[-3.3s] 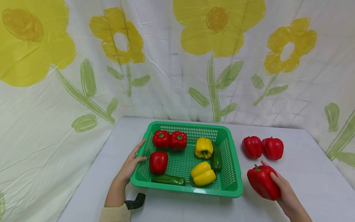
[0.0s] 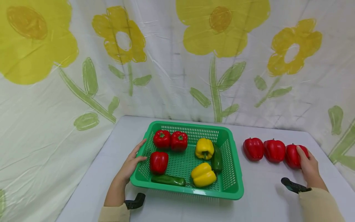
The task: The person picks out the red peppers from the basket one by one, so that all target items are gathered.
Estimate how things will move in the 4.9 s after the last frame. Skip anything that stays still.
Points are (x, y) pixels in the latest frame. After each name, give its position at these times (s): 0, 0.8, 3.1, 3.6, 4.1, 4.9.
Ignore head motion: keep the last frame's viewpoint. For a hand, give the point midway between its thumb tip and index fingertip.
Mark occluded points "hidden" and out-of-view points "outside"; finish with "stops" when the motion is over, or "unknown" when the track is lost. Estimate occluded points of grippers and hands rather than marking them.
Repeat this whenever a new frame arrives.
right hand: (301, 146) (301, 146) (303, 142) (288, 137) unknown

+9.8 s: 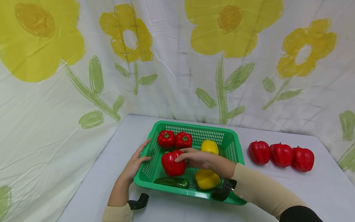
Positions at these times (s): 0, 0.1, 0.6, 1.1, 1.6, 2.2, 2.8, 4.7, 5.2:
red bell pepper: (173, 163) (175, 165) (182, 165) (195, 166) (210, 165) (229, 170) (251, 181) hidden (270, 176)
right hand: (172, 157) (173, 158) (180, 159) (191, 157) (204, 153) (225, 157) (249, 163) unknown

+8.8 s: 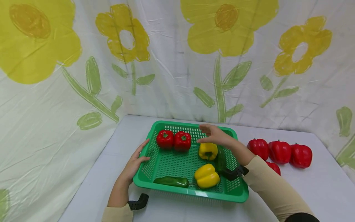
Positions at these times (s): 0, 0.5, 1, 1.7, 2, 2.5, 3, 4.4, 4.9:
red bell pepper: (183, 141) (183, 141) (183, 141) (181, 141) (181, 141) (185, 140) (189, 149) (218, 174) (232, 185)
right hand: (196, 133) (186, 138) (182, 141) (180, 143) (180, 143) (183, 141) (185, 150) (214, 166) (228, 169)

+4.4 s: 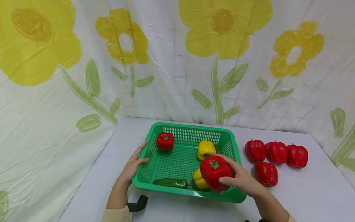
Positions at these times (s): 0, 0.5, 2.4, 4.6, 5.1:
red bell pepper: (216, 174) (230, 184) hidden (284, 178) (285, 177)
right hand: (213, 166) (226, 169) unknown

